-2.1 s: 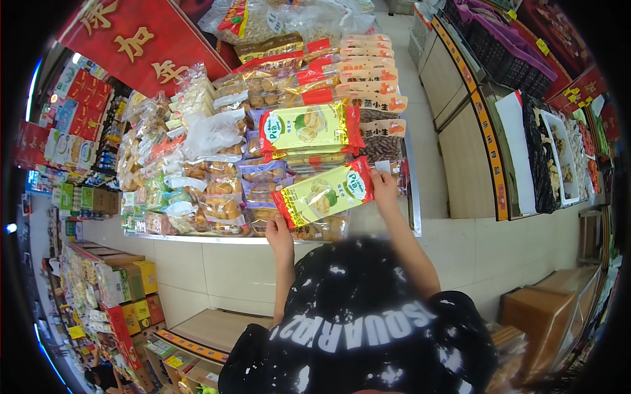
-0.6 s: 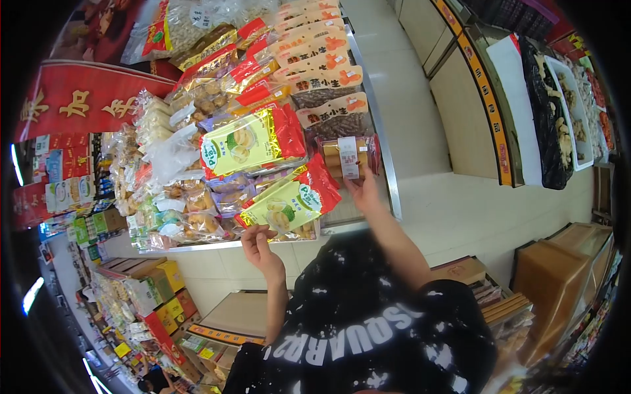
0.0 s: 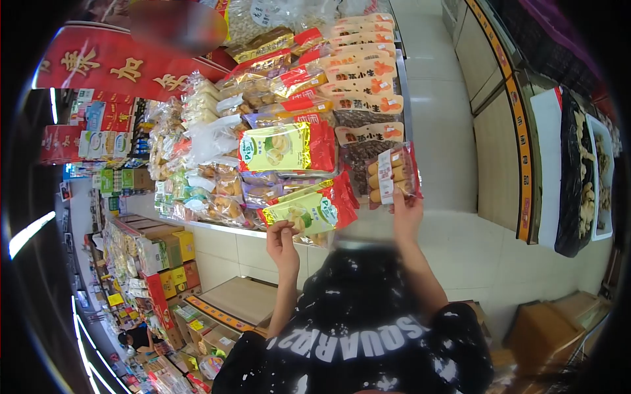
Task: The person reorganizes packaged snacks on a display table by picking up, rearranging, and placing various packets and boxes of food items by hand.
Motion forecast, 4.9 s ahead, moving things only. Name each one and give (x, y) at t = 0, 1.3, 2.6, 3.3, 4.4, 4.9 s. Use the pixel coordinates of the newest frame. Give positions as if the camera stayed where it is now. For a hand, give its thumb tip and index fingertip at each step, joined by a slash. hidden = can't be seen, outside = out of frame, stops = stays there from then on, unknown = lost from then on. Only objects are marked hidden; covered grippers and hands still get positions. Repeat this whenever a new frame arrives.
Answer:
green and red Pia cake packet: (310, 210) (264, 214) (329, 220) stops
Swiss roll pack with white label: (391, 176) (263, 153) stops
bag of dark seeds with orange top: (367, 150) (367, 150) (384, 165) (380, 141) (376, 155) (376, 143)
left hand: (285, 228)/(286, 222) (236, 165)/(237, 155) (376, 138)/(371, 123) (370, 120)/(368, 117) (373, 133)/(362, 114) (365, 132)/(364, 129)
right hand: (396, 189)/(402, 187) (289, 181)/(288, 183) (384, 195)/(376, 197) (397, 141)/(373, 141) (379, 180)/(370, 185) (391, 143)/(373, 144)

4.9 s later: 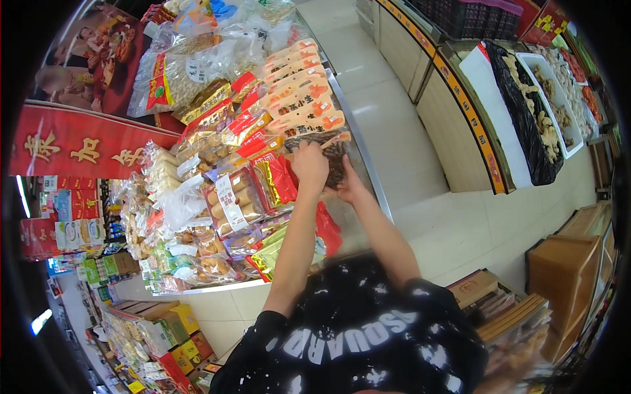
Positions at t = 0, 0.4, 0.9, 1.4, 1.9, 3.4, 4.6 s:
green and red Pia cake packet: (315, 241) (315, 241) (315, 241) (307, 247) (306, 249) (348, 206) (341, 195)
bag of dark seeds with orange top: (331, 161) (332, 152) (311, 148) (325, 159) (328, 159) (324, 160) (315, 156)
left hand: (318, 154)/(317, 151) (321, 144)/(317, 136) (341, 153)/(352, 143) (331, 155)/(341, 142) (331, 154)/(341, 143) (332, 154)/(340, 142) (332, 226)/(330, 221)
right hand: (345, 155)/(330, 163) (345, 146)/(327, 153) (341, 150)/(325, 157) (317, 236)/(317, 208) (319, 236)/(326, 209) (365, 208)/(369, 203) (343, 220)/(342, 216)

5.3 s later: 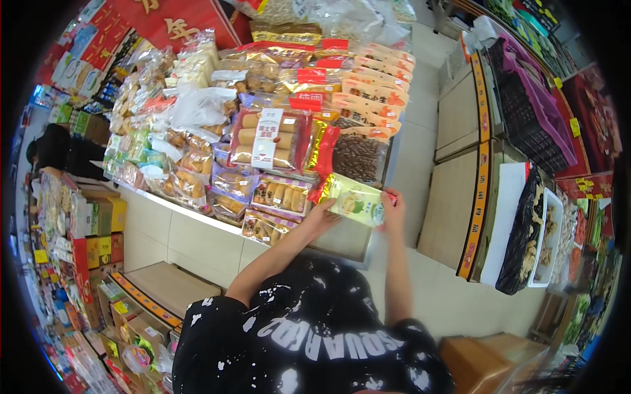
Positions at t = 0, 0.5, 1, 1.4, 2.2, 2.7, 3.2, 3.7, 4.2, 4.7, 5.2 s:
green and red Pia cake packet: (353, 200) (348, 188) (350, 195) stops
green and red Pia cake packet: (319, 147) (319, 147) (319, 147) (319, 147) (319, 147) (324, 147) (299, 151) (299, 172) (341, 253) (363, 243) (349, 235)
Swiss roll pack with white label: (268, 138) (268, 138) (268, 138) (268, 138) (268, 138) (269, 139) (277, 140) (271, 156) (326, 252) (334, 244) (340, 250)
left hand: (332, 199)/(338, 199) (326, 185)/(335, 185) (326, 190)/(335, 195) (327, 188)/(340, 191) (322, 207)/(331, 209) (221, 140)/(225, 130) (236, 126)/(248, 120) (231, 137)/(245, 126) (300, 240)/(311, 216) (314, 234)/(317, 231) (329, 272)/(324, 233)
right hand: (382, 194)/(385, 189) (373, 188)/(387, 181) (376, 219)/(388, 223) (383, 195)/(368, 187) (360, 219)/(346, 216) (320, 149)/(333, 138) (319, 143)/(320, 141) (317, 170)/(327, 160) (355, 267)/(362, 252) (363, 252)/(367, 240) (341, 275)/(370, 249)

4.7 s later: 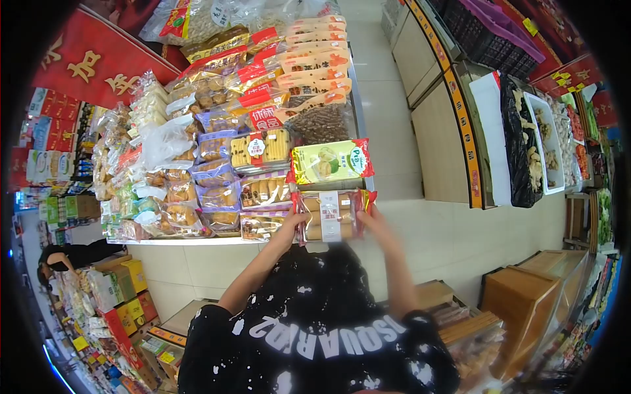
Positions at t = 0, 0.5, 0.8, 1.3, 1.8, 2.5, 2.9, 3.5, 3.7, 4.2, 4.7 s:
green and red Pia cake packet: (363, 207) (347, 205) (347, 205) (347, 205) (347, 205) (347, 205) (347, 205) (347, 205) (347, 205) (347, 205) (332, 203)
Swiss roll pack with white label: (329, 216) (333, 217) (335, 211) (333, 203) (328, 166) (317, 118) (324, 111) (328, 128) (325, 128) stops
left hand: (307, 214)/(310, 210) (333, 244)/(313, 208) (332, 234)/(321, 198) (318, 226)/(320, 195) (314, 191)/(305, 158) (280, 129)/(282, 118) (295, 129)/(293, 114) (305, 140)/(298, 141) (311, 143)/(299, 142) (323, 195)/(316, 185) (307, 254)/(303, 244)
right hand: (360, 213)/(361, 200) (347, 243)/(365, 207) (353, 234)/(369, 200) (352, 224)/(363, 193) (340, 189)/(354, 159) (342, 125)/(348, 117) (345, 123)/(353, 109) (347, 129)/(352, 124) (345, 132)/(349, 126) (364, 155)/(371, 145) (354, 211)/(352, 203)

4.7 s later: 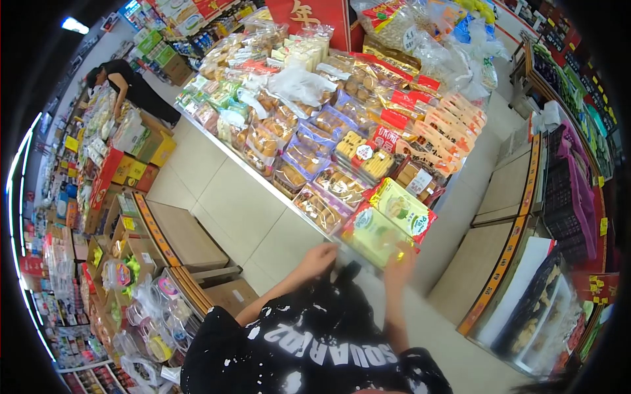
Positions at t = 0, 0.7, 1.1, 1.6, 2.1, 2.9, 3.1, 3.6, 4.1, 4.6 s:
left hand: (335, 253)/(337, 245) (305, 220)/(291, 193) (302, 219)/(293, 192) (300, 206)/(304, 197) (300, 211)/(305, 198) (299, 209)/(306, 198) (296, 204)/(305, 195) (292, 205)/(298, 202) (299, 212)/(300, 200) (301, 217)/(300, 195)
right hand: (397, 252)/(400, 245) (331, 243)/(345, 231) (328, 232)/(330, 236) (334, 230)/(335, 233) (343, 234)/(344, 235) (344, 228)/(345, 230) (343, 232)/(345, 233) (335, 234)/(338, 234) (341, 233)/(337, 235) (341, 233)/(338, 235)

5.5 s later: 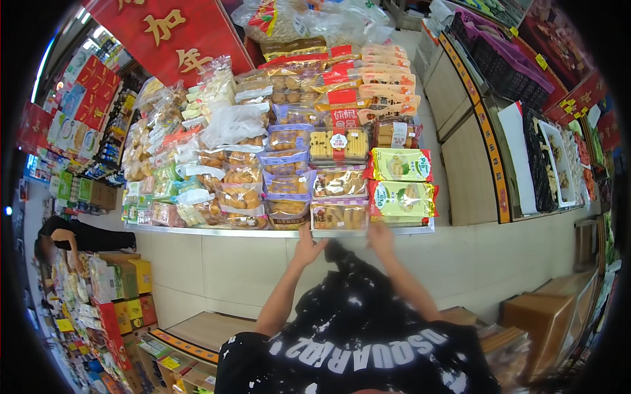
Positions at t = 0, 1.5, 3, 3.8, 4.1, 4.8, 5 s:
clear pastry box with purple trim: (339, 217) (339, 216) (339, 215) (337, 234) (337, 230) (335, 217) (338, 216)
left hand: (327, 239)/(309, 220) (310, 224)/(312, 220) (309, 219)/(306, 219) (306, 215)/(317, 218) (304, 212)/(305, 213) (303, 210)/(301, 209) (307, 213)/(304, 208)
right hand: (372, 226)/(371, 229) (365, 222)/(366, 223) (376, 219)/(377, 217) (366, 235)/(360, 235) (372, 223)/(367, 228) (366, 215)/(366, 218) (368, 219)/(368, 218)

